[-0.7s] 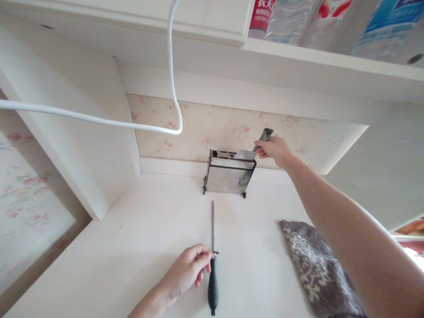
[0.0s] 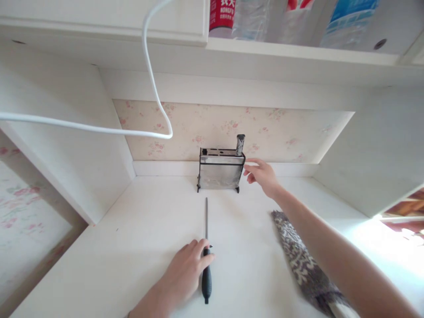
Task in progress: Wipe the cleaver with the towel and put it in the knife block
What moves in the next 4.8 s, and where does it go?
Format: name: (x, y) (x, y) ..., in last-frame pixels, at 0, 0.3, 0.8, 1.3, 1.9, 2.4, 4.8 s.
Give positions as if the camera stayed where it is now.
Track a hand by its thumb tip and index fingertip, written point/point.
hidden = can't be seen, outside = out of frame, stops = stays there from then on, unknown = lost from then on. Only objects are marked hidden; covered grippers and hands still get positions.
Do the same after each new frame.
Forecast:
honing steel with black handle: (207, 250) (212, 242) (207, 127) (219, 121) (228, 116) (222, 141) (288, 153)
metal knife block with black frame: (221, 171) (221, 171) (221, 171) (221, 171) (221, 171) (221, 171) (282, 181)
left hand: (196, 263)/(215, 261) (214, 248)/(221, 256) (213, 121)/(206, 121) unknown
right hand: (244, 167)/(245, 162) (260, 201)/(257, 201) (253, 209)/(250, 208) (252, 209)/(248, 209) (248, 212)/(244, 213) (245, 212)/(241, 214) (307, 178)/(311, 169)

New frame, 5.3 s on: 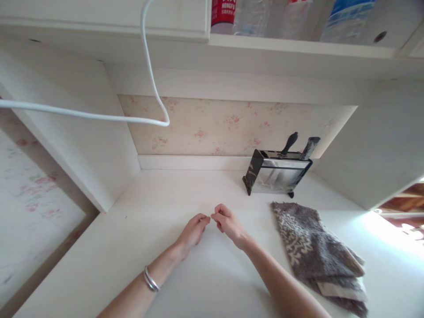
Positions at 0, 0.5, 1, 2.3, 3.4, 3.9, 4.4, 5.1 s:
left hand: (210, 219)/(210, 225) (206, 227)/(208, 236) (206, 227)/(208, 235) (206, 227)/(208, 234) (205, 226)/(207, 235) (205, 227)/(207, 235) (204, 225)/(203, 233) (203, 225)/(201, 231)
right hand: (213, 217)/(216, 217) (203, 222)/(208, 233) (202, 221)/(207, 233) (203, 222)/(207, 233) stops

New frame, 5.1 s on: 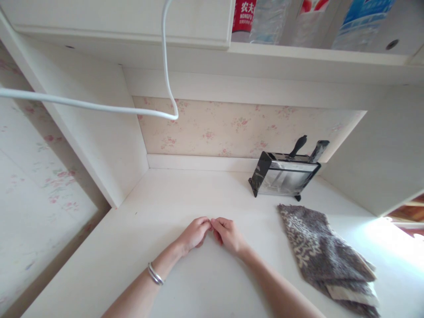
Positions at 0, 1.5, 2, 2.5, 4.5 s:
honing steel with black handle: (297, 148) (297, 148) (297, 148) (297, 148) (214, 134)
metal knife block with black frame: (284, 176) (284, 175) (250, 169) (217, 166) (219, 167)
left hand: (212, 222)/(211, 229) (267, 164)/(260, 158) unknown
right hand: (212, 219)/(214, 233) (322, 160)/(314, 165) (276, 163)/(276, 159) (242, 160)/(241, 153) (238, 202)/(236, 200)

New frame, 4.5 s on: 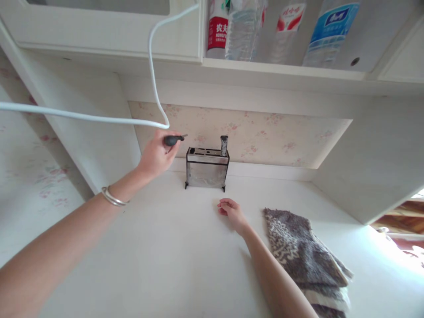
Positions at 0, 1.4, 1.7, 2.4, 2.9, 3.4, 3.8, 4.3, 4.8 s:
steel cleaver with mottled dark handle: (224, 148) (224, 133) (226, 133) (212, 133) (155, 210) (152, 219) stops
honing steel with black handle: (176, 140) (124, 225) (118, 225) (118, 224) (120, 224) (124, 224) stops
left hand: (181, 144)/(176, 137) (107, 251)/(131, 240) (114, 234)/(126, 231) (118, 238)/(124, 237) (119, 237)/(124, 239) (121, 236)/(125, 235) (121, 232)/(125, 231) stops
right hand: (222, 204)/(220, 203) (224, 117)/(230, 115) (228, 116)/(235, 112) (215, 131)/(231, 107) (157, 230)/(139, 233) (146, 244)/(138, 245) (146, 248)/(146, 248) (151, 252)/(143, 250) (152, 254)/(141, 247)

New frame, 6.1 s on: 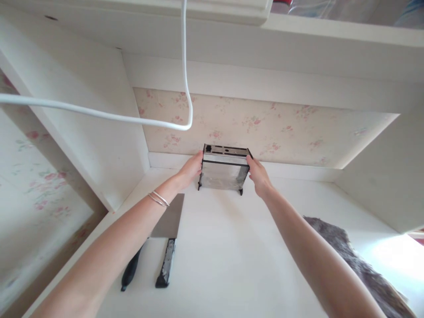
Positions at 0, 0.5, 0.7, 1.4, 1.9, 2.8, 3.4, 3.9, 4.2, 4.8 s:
metal knife block with black frame: (224, 170) (190, 164) (186, 162) stops
gray-brown patterned towel: (351, 256) (351, 256) (351, 256) (351, 256) (333, 275) (193, 242) (199, 240) stops
left hand: (203, 152)/(209, 152) (166, 153)/(168, 148) (161, 152)/(163, 147) (150, 177)/(150, 175) (144, 204)/(146, 200) (134, 208)/(137, 206) (238, 253)/(241, 254) (233, 246)/(233, 244) (231, 245)/(229, 244) (231, 249)/(225, 257)

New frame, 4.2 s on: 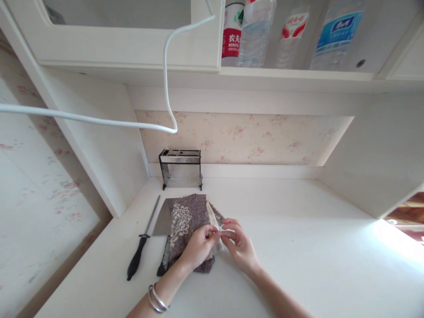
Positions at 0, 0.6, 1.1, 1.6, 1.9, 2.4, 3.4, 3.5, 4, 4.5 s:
left hand: (220, 231)/(220, 234) (219, 234)/(216, 242) (222, 247)/(220, 250) (221, 251)/(218, 253) (222, 252)/(219, 254) (221, 256)/(219, 257) (226, 255)/(217, 259) (226, 256)/(219, 263) (228, 274)/(223, 277) (228, 280)/(232, 282)
right hand: (223, 236)/(223, 232) (223, 240)/(224, 228) (223, 245)/(224, 229) (224, 249)/(222, 232) (224, 251)/(222, 234) (224, 254)/(220, 236) (231, 245)/(222, 231) (231, 246)/(222, 234) (226, 250)/(216, 242) (228, 251)/(216, 244)

